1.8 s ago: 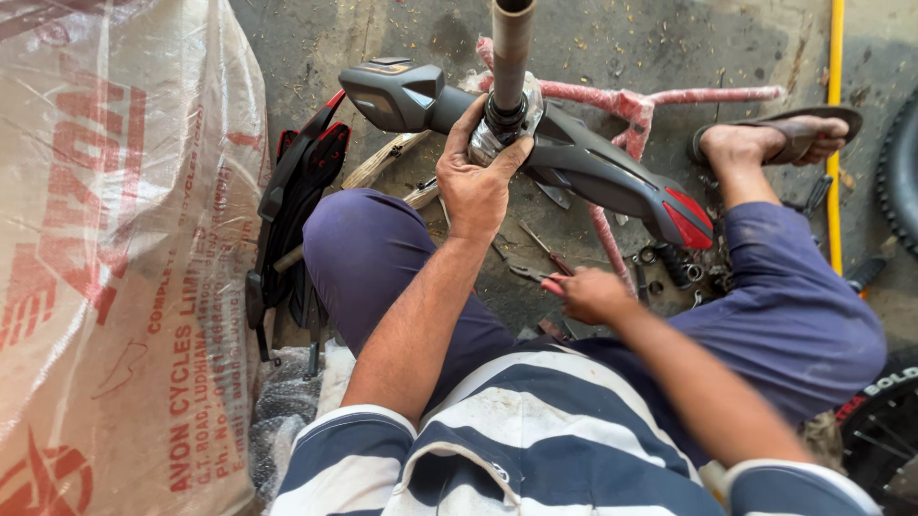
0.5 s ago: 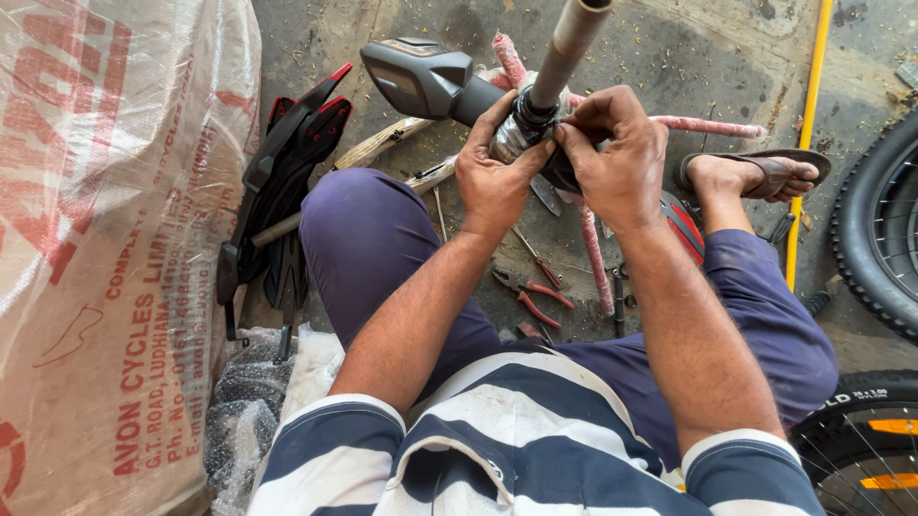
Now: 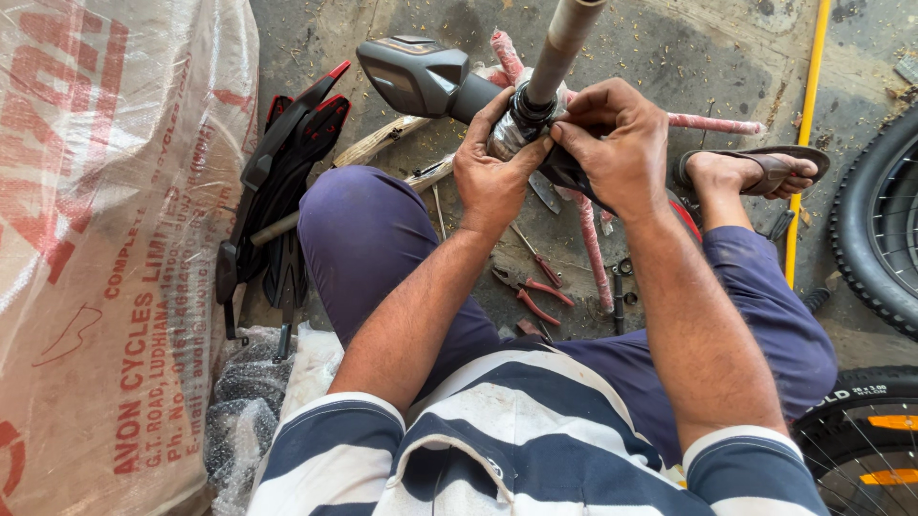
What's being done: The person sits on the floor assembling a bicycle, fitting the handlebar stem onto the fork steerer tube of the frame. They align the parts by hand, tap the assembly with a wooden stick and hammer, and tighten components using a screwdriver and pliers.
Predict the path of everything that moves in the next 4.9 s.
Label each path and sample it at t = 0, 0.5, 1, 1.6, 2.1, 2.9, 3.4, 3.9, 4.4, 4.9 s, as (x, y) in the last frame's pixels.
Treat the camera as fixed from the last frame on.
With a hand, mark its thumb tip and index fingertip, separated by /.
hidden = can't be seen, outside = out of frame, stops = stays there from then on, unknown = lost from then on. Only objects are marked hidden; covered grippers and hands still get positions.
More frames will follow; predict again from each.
bicycle fork with grey mudguard: (529, 120) (529, 121) (531, 121) (532, 121) (530, 121) (529, 121) (528, 119) (529, 118) (521, 121) (560, 133)
left hand: (552, 130)/(518, 80) (552, 133)/(518, 83) (553, 131)/(518, 80) (552, 133)/(517, 83) (550, 133)/(517, 84) (547, 131)/(515, 83) (546, 133)/(511, 86) (546, 136)/(513, 88) (544, 138)/(513, 89) (585, 156)/(542, 117)
right hand: (544, 112)/(562, 94) (548, 113)/(566, 95) (547, 119)/(552, 104) (548, 117)/(553, 106) (552, 120)/(555, 109) (544, 122)/(547, 106) (545, 123)/(544, 107) (543, 115)/(544, 102) (611, 161)/(629, 151) (578, 188)/(593, 172)

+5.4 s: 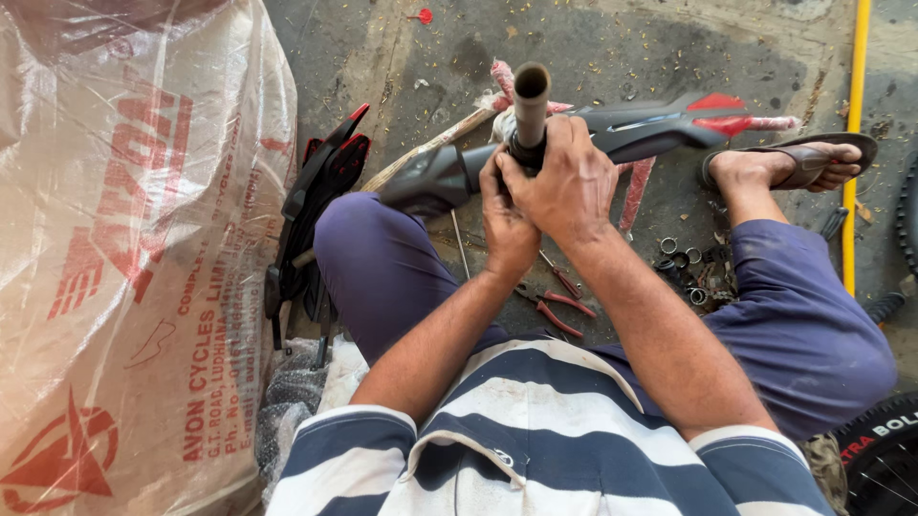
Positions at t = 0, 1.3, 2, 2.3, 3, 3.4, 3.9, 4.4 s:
bicycle fork with grey mudguard: (528, 146) (529, 215) (529, 203) (529, 202) (534, 218) (533, 219) (537, 211) (534, 219)
left hand: (542, 177)/(508, 137) (505, 243)/(524, 196) (512, 219)/(525, 176) (514, 217)/(528, 172) (520, 239)/(532, 190) (522, 243)/(530, 187) (524, 234)/(536, 179) (526, 241)/(534, 183)
right hand: (498, 160)/(547, 138) (536, 250)/(545, 205) (528, 247)/(547, 184) (521, 242)/(548, 180) (592, 244)/(590, 202) (576, 203)/(569, 194) (553, 193)/(543, 178) (550, 206)/(536, 197)

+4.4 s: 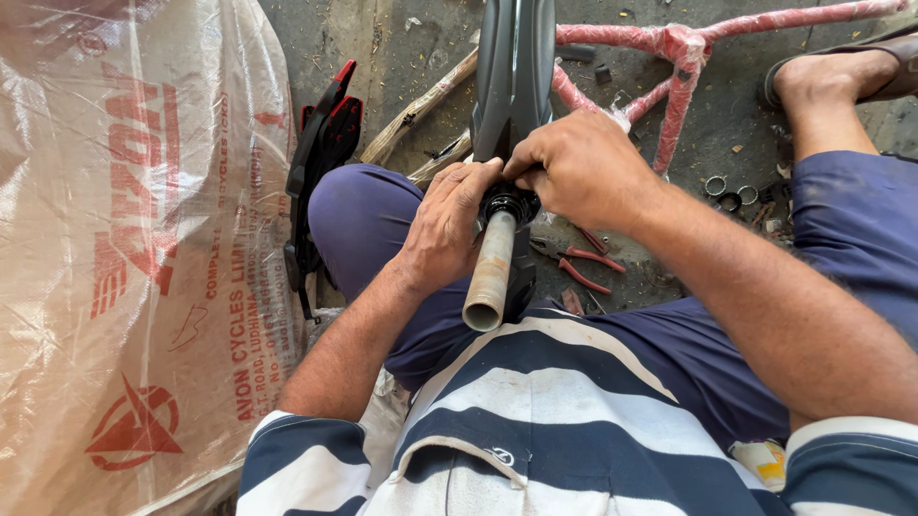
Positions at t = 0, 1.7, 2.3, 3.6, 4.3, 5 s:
bicycle fork with grey mudguard: (505, 198) hidden (497, 53) (525, 129) (525, 112) (525, 108)
long red-handled screwdriver: hidden (480, 236) (507, 219) (660, 176) (677, 230) (609, 242)
right hand: (524, 180)/(507, 171) (560, 221)/(562, 191) (511, 243)/(502, 231) (585, 228)/(611, 200) (647, 282)/(671, 257) (633, 315)/(647, 277)

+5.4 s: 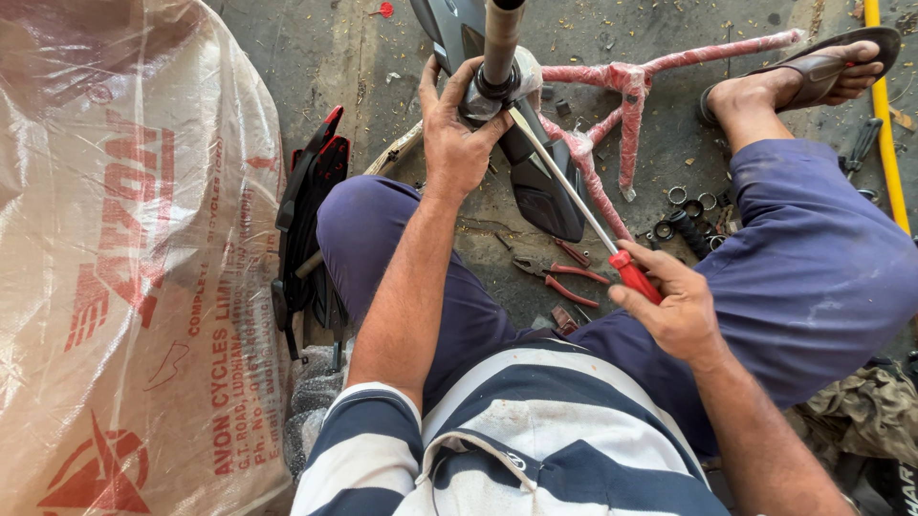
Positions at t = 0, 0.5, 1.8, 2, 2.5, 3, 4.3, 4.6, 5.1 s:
bicycle fork with grey mudguard: (496, 86) (495, 82) (508, 89) (509, 87) (513, 96) (514, 94) (530, 88) stops
long red-handled screwdriver: (585, 211) (592, 205) (611, 213) (612, 208) (683, 164) (595, 72) outside outside outside
left hand: (513, 112)/(485, 53) (514, 109)/(483, 49) (526, 124)/(494, 57) (528, 118)/(492, 60) (533, 121)/(499, 66) (544, 117)/(496, 66) (511, 113)/(501, 63) (500, 86)/(510, 69) (505, 74)/(510, 68)
right hand: (616, 285)/(623, 243) (625, 281)/(639, 250) (638, 279)/(657, 236) (640, 275)/(656, 234) (639, 238)/(661, 213) (556, 131)/(575, 114) (550, 116)/(567, 80) (543, 110)/(565, 72) (546, 121)/(568, 82)

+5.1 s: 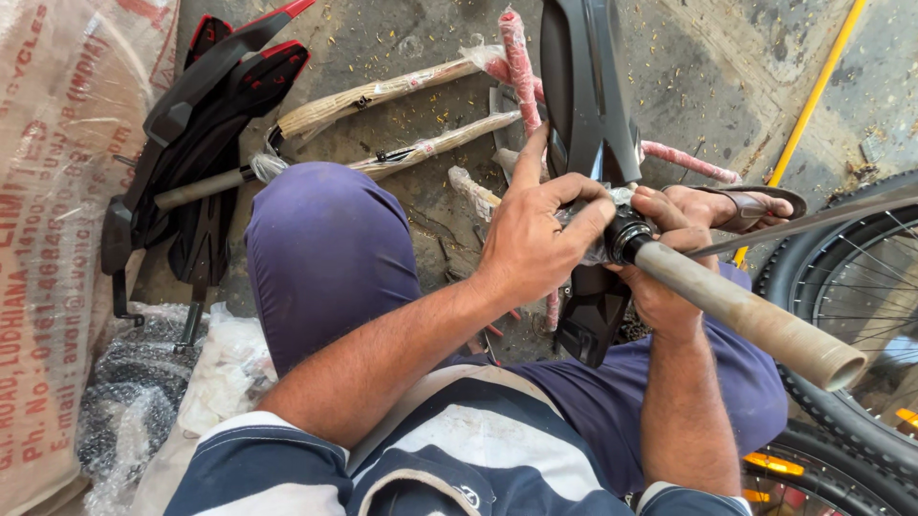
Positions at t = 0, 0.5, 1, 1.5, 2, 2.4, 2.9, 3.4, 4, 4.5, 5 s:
bicycle fork with grey mudguard: (617, 234) (614, 232) (602, 239) (595, 240) (596, 242) (601, 242) (593, 220) (592, 166) (576, 139) stops
long red-handled screwdriver: (767, 235) (757, 246) (756, 291) (706, 288) (701, 294) (707, 289) (714, 231) (716, 194) (598, 309) (599, 305) (586, 300)
left hand: (605, 210)/(605, 195) (564, 144)/(571, 145) (567, 156)/(575, 153) (598, 209)/(599, 196) (599, 218)/(601, 207) (586, 246)/(606, 213) (573, 252)/(608, 185) (575, 200)/(596, 127) (563, 172)/(579, 98) stops
right hand: (601, 257)/(646, 240) (598, 259)/(631, 226) (591, 257)/(633, 249) (575, 257)/(624, 254) (572, 258)/(627, 259) (575, 257)/(627, 256) (588, 234)/(641, 223) (656, 221)/(681, 206) (597, 394)/(626, 365) (601, 390)/(624, 364) (580, 385)/(608, 359)

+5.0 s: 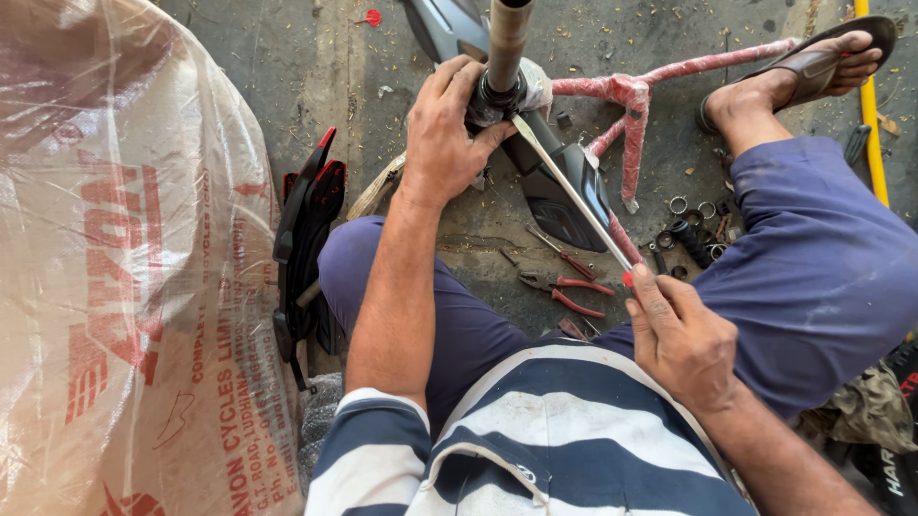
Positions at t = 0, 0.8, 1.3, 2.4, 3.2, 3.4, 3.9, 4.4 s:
bicycle fork with grey mudguard: (501, 96) (506, 101) (513, 102) (515, 101) (526, 119) (526, 120) (522, 125) (520, 129)
long red-handled screwdriver: (595, 222) (603, 230) (614, 241) (609, 233) (628, 244) (627, 246) (637, 242) (640, 250)
left hand: (512, 130)/(480, 68) (512, 128)/(488, 67) (518, 133)/(495, 69) (496, 130)/(493, 69) (523, 132)/(507, 87) (523, 134)/(506, 90) (506, 145)/(501, 96) (519, 152)/(505, 106)
right hand: (633, 303)/(640, 266) (654, 300)/(663, 281) (661, 297)/(648, 280) (647, 309)/(664, 279) (674, 316)/(686, 285) (673, 321)/(683, 290) (698, 309)/(701, 291) (687, 306)/(682, 283)

